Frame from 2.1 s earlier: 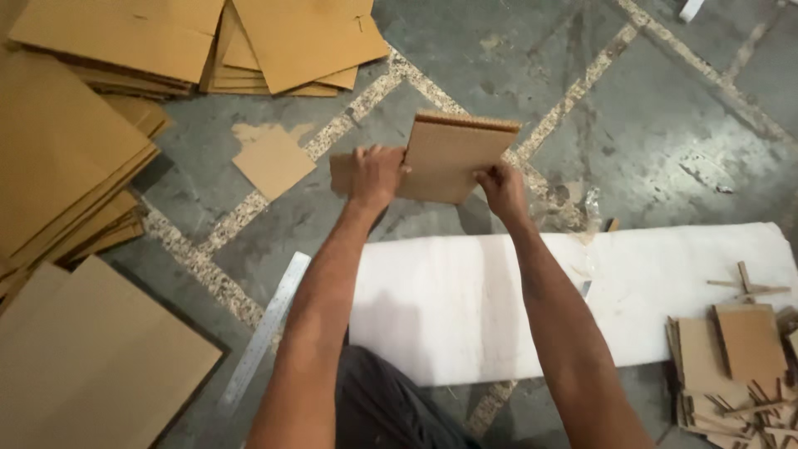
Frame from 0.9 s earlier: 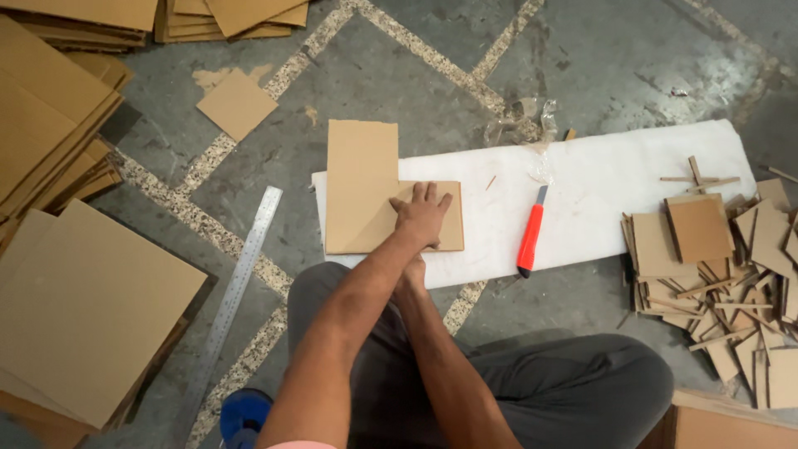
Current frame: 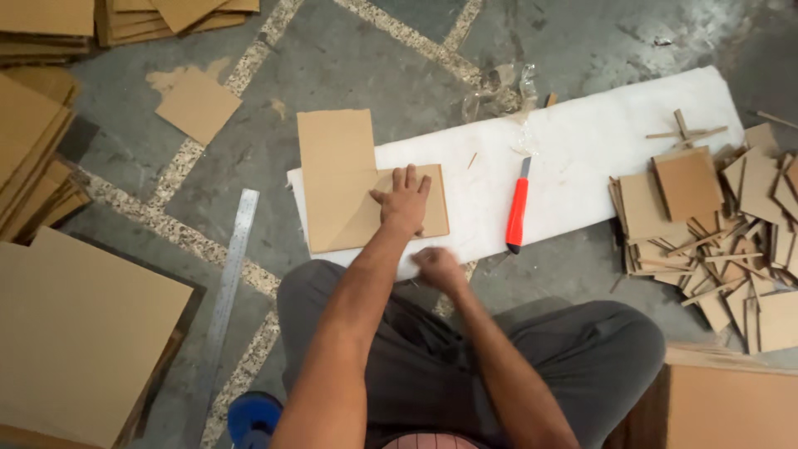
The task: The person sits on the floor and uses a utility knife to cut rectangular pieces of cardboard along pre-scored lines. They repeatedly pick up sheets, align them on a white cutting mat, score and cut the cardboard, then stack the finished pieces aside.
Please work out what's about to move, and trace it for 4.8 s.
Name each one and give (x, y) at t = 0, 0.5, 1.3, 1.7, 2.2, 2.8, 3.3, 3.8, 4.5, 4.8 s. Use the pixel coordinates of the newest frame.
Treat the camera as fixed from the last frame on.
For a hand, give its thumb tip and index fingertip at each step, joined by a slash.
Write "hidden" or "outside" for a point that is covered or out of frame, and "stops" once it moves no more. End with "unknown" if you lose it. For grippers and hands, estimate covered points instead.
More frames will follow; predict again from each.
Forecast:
red utility knife: (517, 208) (521, 202) (448, 198) (447, 196) (448, 215) (452, 263) (468, 265) (441, 195) stops
left hand: (418, 233)/(426, 175) (417, 238)/(428, 174) (415, 235)/(429, 175) (414, 208)/(426, 178) stops
right hand: (417, 256)/(418, 259) (508, 223)/(526, 209) (447, 226)/(451, 190) (447, 225)/(446, 188) (452, 248)/(449, 211) (455, 297)/(455, 259) (466, 301)/(469, 264) (444, 224)/(443, 188) stops

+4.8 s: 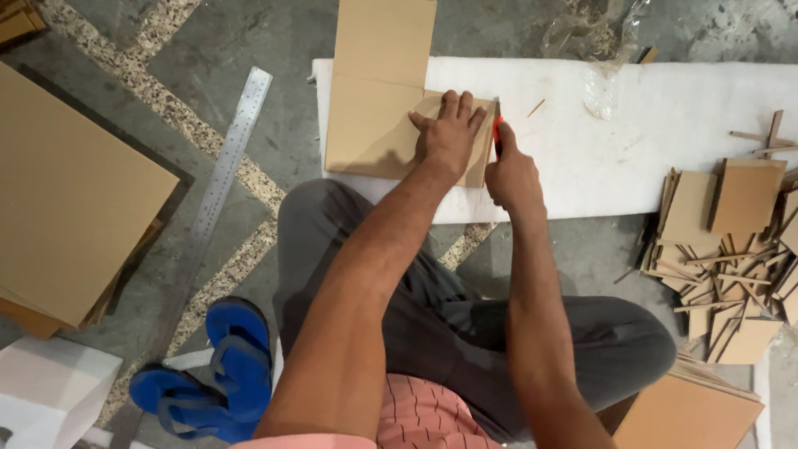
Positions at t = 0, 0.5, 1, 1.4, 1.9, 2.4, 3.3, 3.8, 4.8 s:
tan L-shaped cardboard template: (387, 109) (387, 109) (387, 109) (387, 109) (387, 109) (387, 109) (387, 109) (387, 109) (413, 55)
red utility knife: (497, 128) (491, 195) (487, 230) (507, 151) (501, 138) (492, 208) (585, 158) (579, 156) (579, 156)
thin cardboard offcut strips: hidden hidden hidden hidden (505, 136) (505, 136) (505, 136) (509, 110) hidden
left hand: (457, 141)/(481, 106) (460, 140)/(481, 105) (460, 146)/(482, 107) (462, 147)/(483, 112) (464, 137)/(484, 108) (465, 143)/(486, 106) (467, 170)/(496, 104) (464, 160)/(482, 100) (361, 68)/(342, 49)
right hand: (501, 169)/(503, 125) (491, 229)/(496, 187) (483, 258)/(490, 216) (497, 186)/(513, 142) (501, 169)/(502, 129) (488, 240)/(499, 198) (552, 181)/(591, 152) (507, 142)/(509, 135) (462, 140)/(498, 115)

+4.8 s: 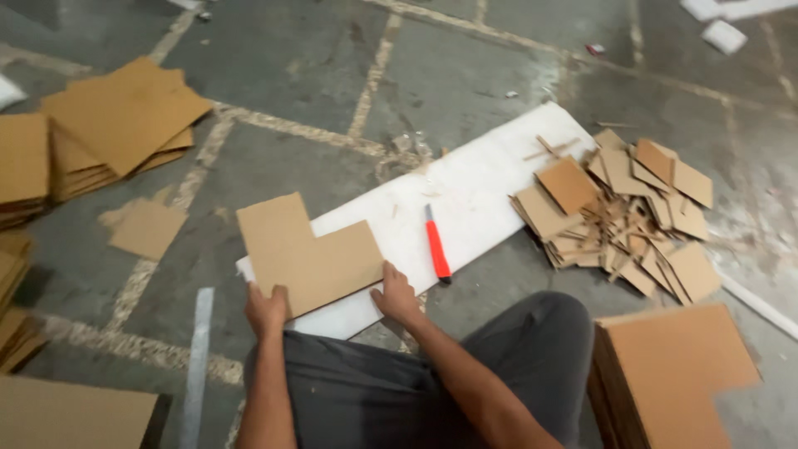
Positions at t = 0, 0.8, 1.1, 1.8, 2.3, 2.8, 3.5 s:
tan L-shaped cardboard template: (299, 259) (311, 267) (244, 257) (273, 257) (276, 264) (280, 259) (275, 264)
brown L-shaped cardboard pieces: hidden (362, 269) (353, 264) (719, 374) (673, 393) (675, 391) (676, 385)
left hand: (278, 285)/(262, 282) (276, 277)/(281, 279) (242, 295)/(245, 294) (233, 291)/(228, 283) (227, 308)/(224, 293) (233, 304)/(232, 288) (232, 303)/(228, 296)
right hand: (374, 290)/(388, 261) (416, 269)/(402, 278) (423, 272)/(416, 269) outside outside outside (618, 391)/(650, 368)

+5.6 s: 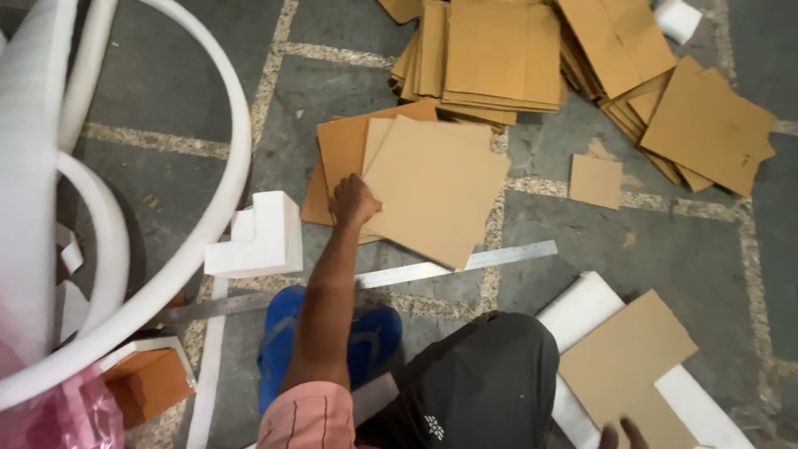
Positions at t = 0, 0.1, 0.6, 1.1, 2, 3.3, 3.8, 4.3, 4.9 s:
tan L-shaped cardboard template: (626, 368) (626, 368) (626, 368) (626, 368) (626, 368) (660, 403) (662, 368) (699, 375) (669, 389)
bunch of square cardboard sheets: (434, 190) (439, 200) (454, 240) (517, 258) (612, 370) (579, 272) (629, 279) (740, 386) (696, 398)
left hand: (380, 207)/(356, 181) (382, 209)/(363, 178) (406, 230)/(402, 200) (445, 296)/(465, 259) (542, 307)/(542, 289) (504, 249)/(510, 249) (563, 265)/(568, 261) (634, 311)/(637, 304) (605, 329)/(614, 313)
right hand: (615, 411)/(625, 407) (598, 378)/(605, 369) (501, 257)/(501, 257) (536, 262)/(517, 248) (637, 427)/(657, 420) outside outside (695, 445)/(716, 446) (664, 436)/(686, 439)

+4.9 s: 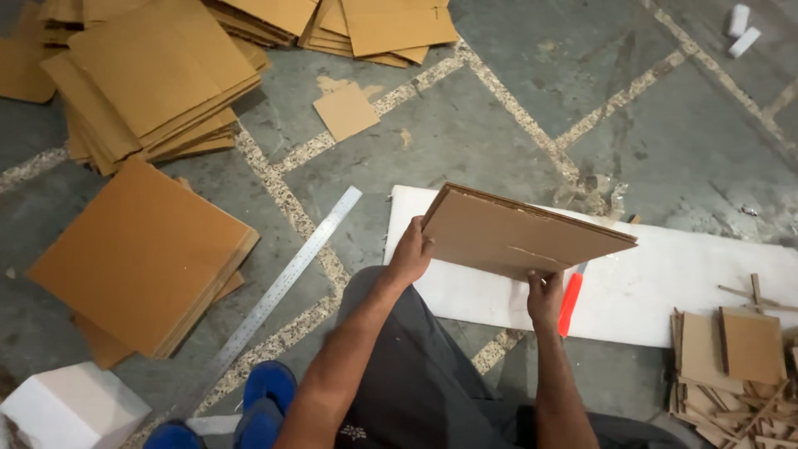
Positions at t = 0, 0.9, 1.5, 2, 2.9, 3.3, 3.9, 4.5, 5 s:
tan L-shaped cardboard template: (509, 237) (490, 170) (474, 167) (477, 170) (476, 172) (468, 149) (470, 162) (463, 158) (472, 152)
bunch of square cardboard sheets: (524, 229) (474, 146) (458, 145) (460, 150) (461, 149) (484, 134) (485, 151) (475, 146) (483, 141)
left hand: (432, 235)/(429, 219) (399, 157)/(369, 125) (398, 151)/(390, 136) (398, 156)/(393, 143) (399, 163)/(394, 151) (407, 147)/(405, 131) (441, 107)/(445, 109) (411, 117)/(409, 103) (412, 151)/(406, 140)
right hand: (533, 270)/(546, 259) (526, 194)/(530, 186) (504, 182)/(505, 180) (506, 185)/(505, 179) (502, 188)/(502, 184) (501, 188)/(498, 188) (498, 189)/(502, 181) (495, 193)/(498, 188) (501, 189)/(503, 186)

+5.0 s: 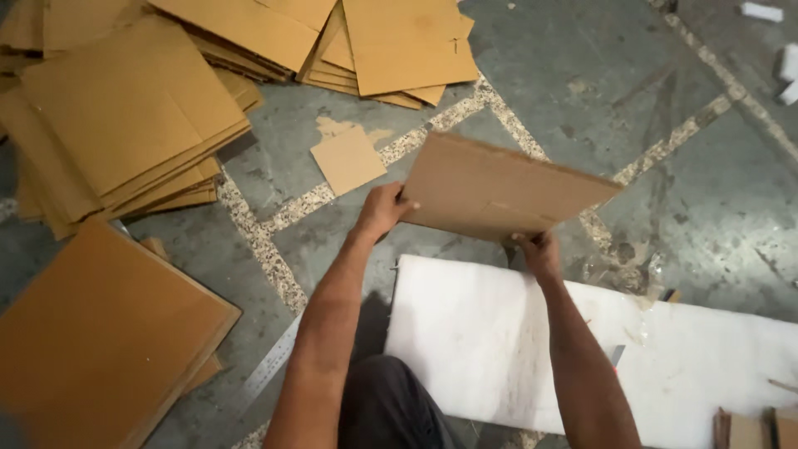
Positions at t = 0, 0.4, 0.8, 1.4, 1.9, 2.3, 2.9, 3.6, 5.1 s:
tan L-shaped cardboard template: (486, 193) (535, 222) (525, 295) (524, 349) (563, 347) (533, 335) (471, 337) (476, 349) (485, 371)
bunch of square cardboard sheets: (501, 187) (522, 218) (516, 294) (535, 347) (584, 345) (553, 328) (486, 332) (490, 342) (497, 364)
left hand: (421, 202)/(414, 187) (484, 283)/(472, 276) (485, 324)/(474, 315) (460, 340)/(463, 343) (464, 363)/(468, 345) (456, 343)/(450, 324) (414, 356)/(396, 334) (410, 360)/(400, 338) (468, 414)/(483, 330)
right hand: (516, 236)/(518, 231) (537, 270)/(534, 244) (553, 369)/(545, 353) (596, 422)/(585, 412) (621, 429)/(639, 408) (585, 398)/(609, 387) (525, 388)/(547, 371) (528, 399)/(533, 367) (589, 424)/(596, 410)

